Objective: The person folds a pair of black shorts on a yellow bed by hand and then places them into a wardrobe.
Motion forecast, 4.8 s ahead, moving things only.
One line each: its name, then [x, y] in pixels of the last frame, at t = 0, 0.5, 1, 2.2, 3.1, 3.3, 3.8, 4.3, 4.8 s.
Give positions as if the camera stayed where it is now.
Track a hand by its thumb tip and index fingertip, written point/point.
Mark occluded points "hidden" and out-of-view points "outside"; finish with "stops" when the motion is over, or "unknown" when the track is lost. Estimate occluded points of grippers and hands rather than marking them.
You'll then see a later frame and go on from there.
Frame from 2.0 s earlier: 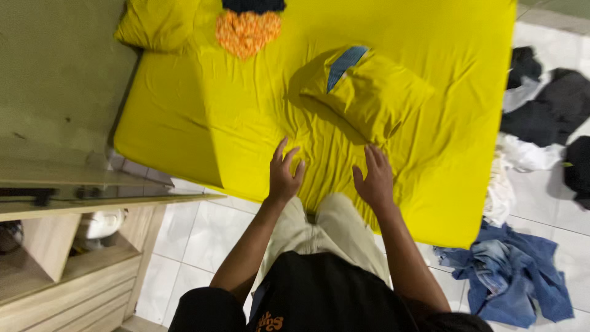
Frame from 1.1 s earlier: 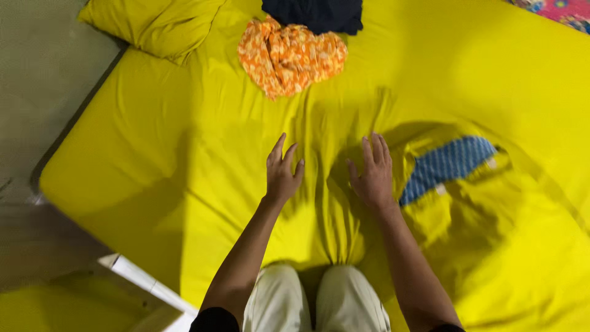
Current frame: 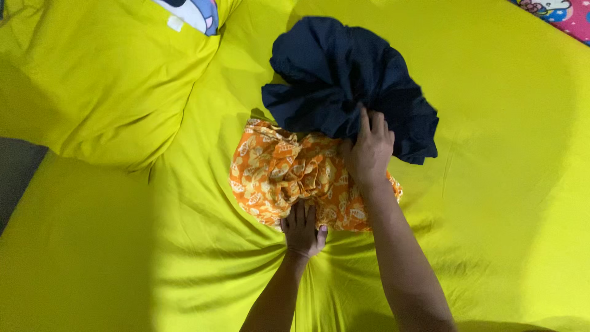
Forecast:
black shorts: [350, 88] [371, 216] [328, 262] outside outside outside outside outside outside
left hand: [323, 225]/[311, 205] [308, 216]/[300, 201] [315, 217]/[305, 200] outside outside outside outside outside outside
right hand: [350, 139]/[361, 103] [385, 317]/[392, 307] [339, 329]/[356, 318] outside outside outside outside outside outside

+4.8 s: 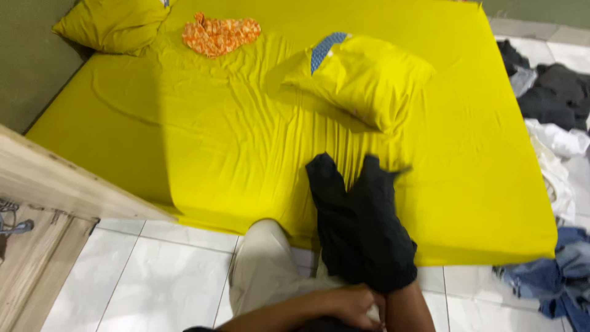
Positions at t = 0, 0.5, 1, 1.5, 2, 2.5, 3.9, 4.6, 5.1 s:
black shorts: [361, 231] [351, 243] [367, 233] [354, 241] [373, 198] [337, 245] [338, 226] [374, 211] [375, 218]
left hand: [381, 317]/[382, 307] [328, 212]/[342, 219] [294, 181]/[315, 182] [285, 193]/[302, 191] [293, 170]/[310, 167] [304, 237]/[312, 235] [300, 274]/[296, 265] [295, 195]/[287, 168] [299, 194]/[288, 180]
right hand: [358, 208]/[349, 207] [324, 238]/[322, 226] [430, 219]/[421, 206] [419, 224]/[408, 211] [449, 219]/[438, 201] [380, 244]/[374, 235] [387, 293]/[380, 279] [461, 230]/[471, 222] [480, 216]/[490, 204]

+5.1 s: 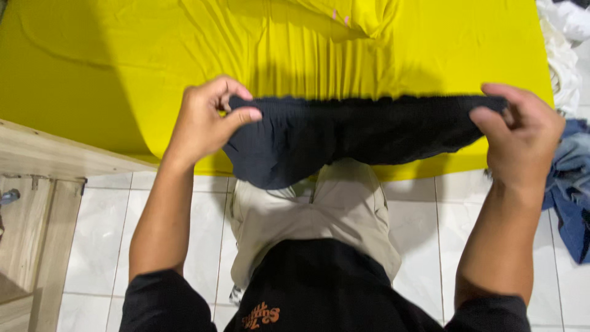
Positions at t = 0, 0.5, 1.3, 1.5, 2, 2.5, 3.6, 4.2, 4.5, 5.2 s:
black shorts: [350, 129] [373, 147] [380, 212] [347, 175] [343, 169] [344, 166] [350, 133] [340, 103] [349, 91] [365, 44]
left hand: [260, 113]/[245, 100] [245, 133]/[233, 120] [224, 170]/[233, 173] [354, 99]/[363, 81] [357, 99]/[369, 76] [366, 105]/[356, 67] [325, 107]/[316, 84] [349, 63]/[354, 9] [348, 25]/[326, 15] [297, 116]/[294, 111]
right hand: [470, 110]/[483, 93] [518, 154]/[528, 137] [569, 144]/[579, 131] [418, 86]/[417, 71] [401, 104]/[393, 86] [404, 96]/[403, 80] [421, 87]/[434, 73] [386, 79]/[392, 53] outside outside

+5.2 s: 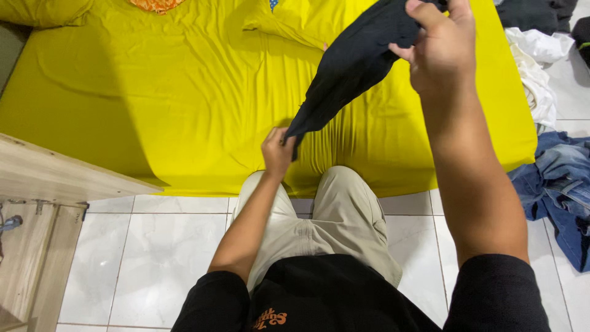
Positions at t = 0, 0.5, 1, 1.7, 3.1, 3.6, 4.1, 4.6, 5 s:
black shorts: [350, 66] [344, 101] [326, 91] [325, 121] [330, 110] stops
left hand: [292, 134]/[289, 129] [251, 121]/[247, 117] [250, 132]/[254, 129] [267, 108]/[262, 114] [318, 113]/[315, 97] [348, 129]/[343, 104] [291, 97]/[277, 82] [346, 144]/[346, 120] [269, 133]/[259, 117]
right hand: [415, 6]/outside [433, 44]/[434, 41] [417, 99]/[417, 88] [380, 107]/[391, 116] [325, 123]/[331, 102] [358, 116]/[375, 98] stops

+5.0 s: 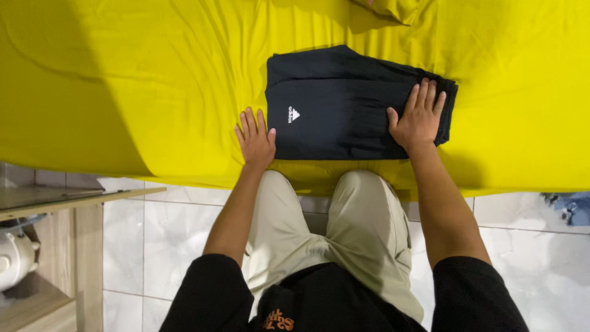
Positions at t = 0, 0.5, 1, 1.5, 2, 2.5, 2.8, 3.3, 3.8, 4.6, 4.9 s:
left hand: [274, 131]/[261, 111] [317, 126]/[303, 100] [338, 106]/[334, 78] [300, 79]/[283, 56] [286, 79]/[275, 58] [316, 116]/[311, 89] [298, 112]/[287, 88] [300, 111]/[288, 87] [270, 131]/[254, 121] [271, 141]/[279, 131] [271, 98]/[287, 89]
right hand: [389, 107]/[419, 82] [384, 138]/[407, 112] [352, 111]/[363, 84] [378, 98]/[406, 73] [386, 96]/[415, 66] [363, 131]/[378, 103] [387, 121]/[410, 97] [395, 95]/[425, 68] [293, 166]/[289, 132] [287, 145]/[280, 120] [287, 141]/[284, 116]

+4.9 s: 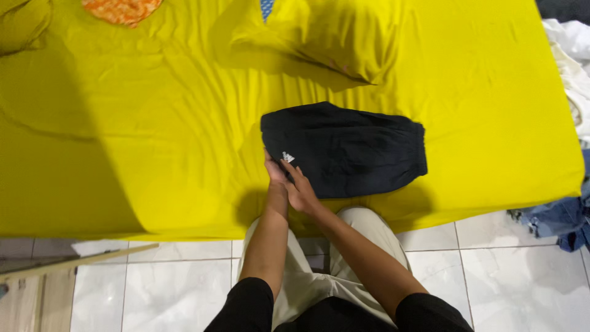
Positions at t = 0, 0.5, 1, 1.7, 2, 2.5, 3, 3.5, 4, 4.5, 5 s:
black shorts: [343, 150] [372, 144] [374, 151] [380, 149] [380, 147] stops
left hand: [265, 146]/[279, 138] [369, 116]/[367, 99] [384, 110]/[381, 89] [404, 106]/[399, 99] [406, 104]/[404, 95] [398, 133]/[400, 116] [381, 147]/[375, 120] [342, 101]/[335, 111] [344, 93]/[334, 85] [367, 152]/[359, 119] [341, 168]/[364, 153]
right hand: [287, 182]/[283, 160] [368, 189]/[370, 174] [396, 182]/[398, 178] [412, 183]/[420, 176] [418, 185]/[419, 184] [403, 164]/[413, 146] [390, 152]/[404, 129] [360, 160]/[365, 133] [348, 170]/[350, 142] [396, 148]/[406, 123] [431, 167]/[412, 145]

